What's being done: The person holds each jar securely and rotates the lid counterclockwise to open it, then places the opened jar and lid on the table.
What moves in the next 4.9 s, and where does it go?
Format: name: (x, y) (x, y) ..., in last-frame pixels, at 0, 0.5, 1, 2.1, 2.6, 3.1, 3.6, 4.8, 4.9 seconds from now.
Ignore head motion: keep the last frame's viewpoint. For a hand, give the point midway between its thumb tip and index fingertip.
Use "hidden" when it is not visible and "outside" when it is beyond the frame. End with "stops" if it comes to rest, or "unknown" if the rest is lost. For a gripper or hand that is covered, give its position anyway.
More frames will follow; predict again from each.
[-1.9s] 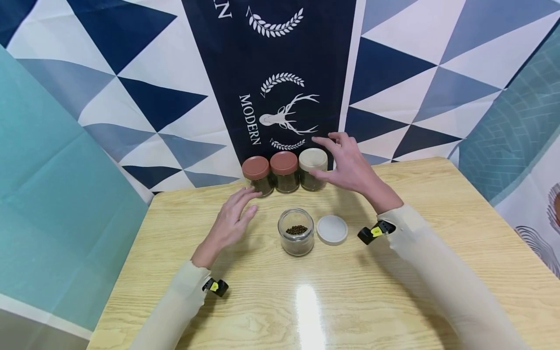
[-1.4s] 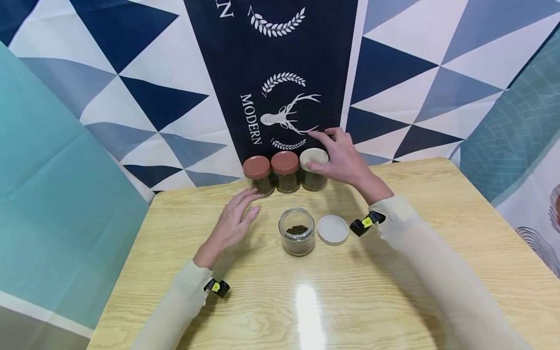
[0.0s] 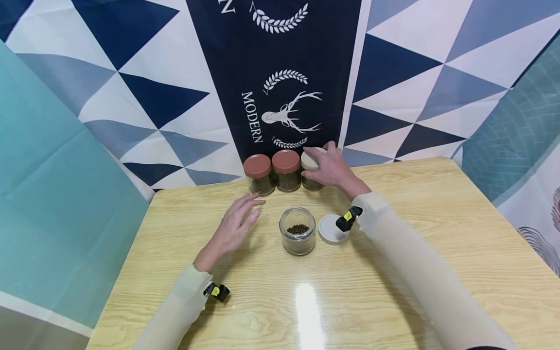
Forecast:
clear glass jar with dark contents: (314, 177) (315, 179) (315, 180) (316, 174) (314, 161) (312, 160) (309, 155) (309, 166) (308, 167)
cream jar lid: (313, 159) (315, 162) (315, 162) (316, 155) (315, 144) (315, 148) (320, 153) (328, 163) (327, 164)
right hand: (313, 159) (314, 162) (315, 163) (317, 156) (316, 146) (316, 147) (320, 151) (326, 161) (326, 163)

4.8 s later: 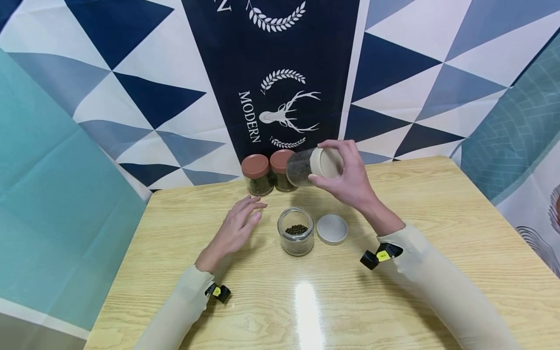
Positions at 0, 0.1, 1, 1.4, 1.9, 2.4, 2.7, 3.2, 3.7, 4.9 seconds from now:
clear glass jar with dark contents: (307, 167) (306, 168) (296, 189) (295, 189) (293, 190) (294, 191) (294, 192) (295, 195) (293, 195) (290, 197)
cream jar lid: (326, 163) (325, 165) (320, 185) (319, 186) (317, 187) (317, 187) (315, 187) (314, 190) (310, 192) (306, 195)
left hand: (272, 210) (272, 210) (273, 207) (261, 183) (284, 192) (304, 194) (311, 195) (312, 193) (309, 194) (305, 196)
right hand: (324, 161) (324, 164) (319, 184) (318, 185) (316, 186) (315, 186) (314, 187) (310, 190) (307, 190) (305, 194)

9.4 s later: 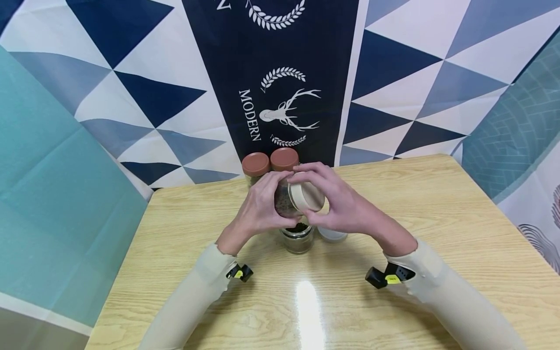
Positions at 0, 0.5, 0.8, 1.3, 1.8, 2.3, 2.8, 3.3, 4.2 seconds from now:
cream jar lid: (307, 193) (308, 192) (309, 189) (308, 191) (306, 192) (313, 190) (336, 183) (355, 180) (359, 202)
right hand: (307, 197) (305, 187) (308, 179) (305, 188) (307, 198) (314, 196) (335, 187) (353, 184) (360, 208)

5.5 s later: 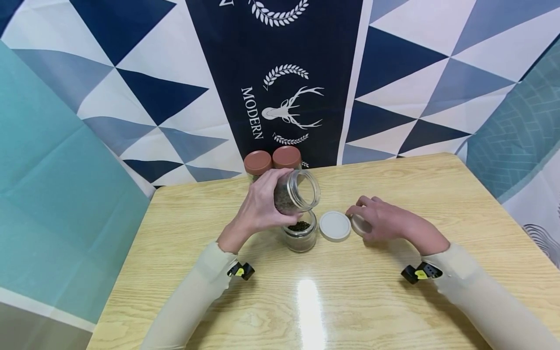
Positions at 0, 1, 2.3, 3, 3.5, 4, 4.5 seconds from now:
clear glass jar with dark contents: hidden (286, 187) (254, 196) (251, 197) (250, 194) (254, 206) (257, 217)

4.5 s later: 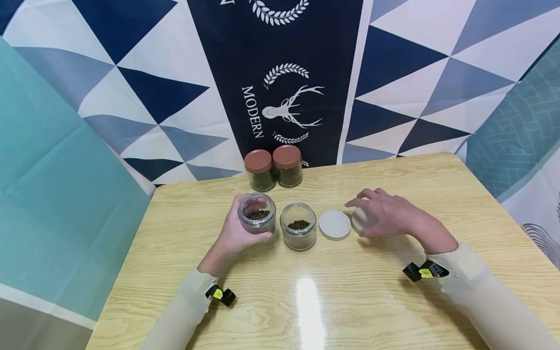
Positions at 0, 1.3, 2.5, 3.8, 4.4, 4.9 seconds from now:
clear glass jar with dark contents: (257, 216) (262, 227) stops
left hand: (272, 215) (277, 226) (270, 211) (265, 199) (266, 201) (269, 203)
right hand: (363, 221) (360, 221) (357, 218) (339, 190) (321, 177) (309, 164)

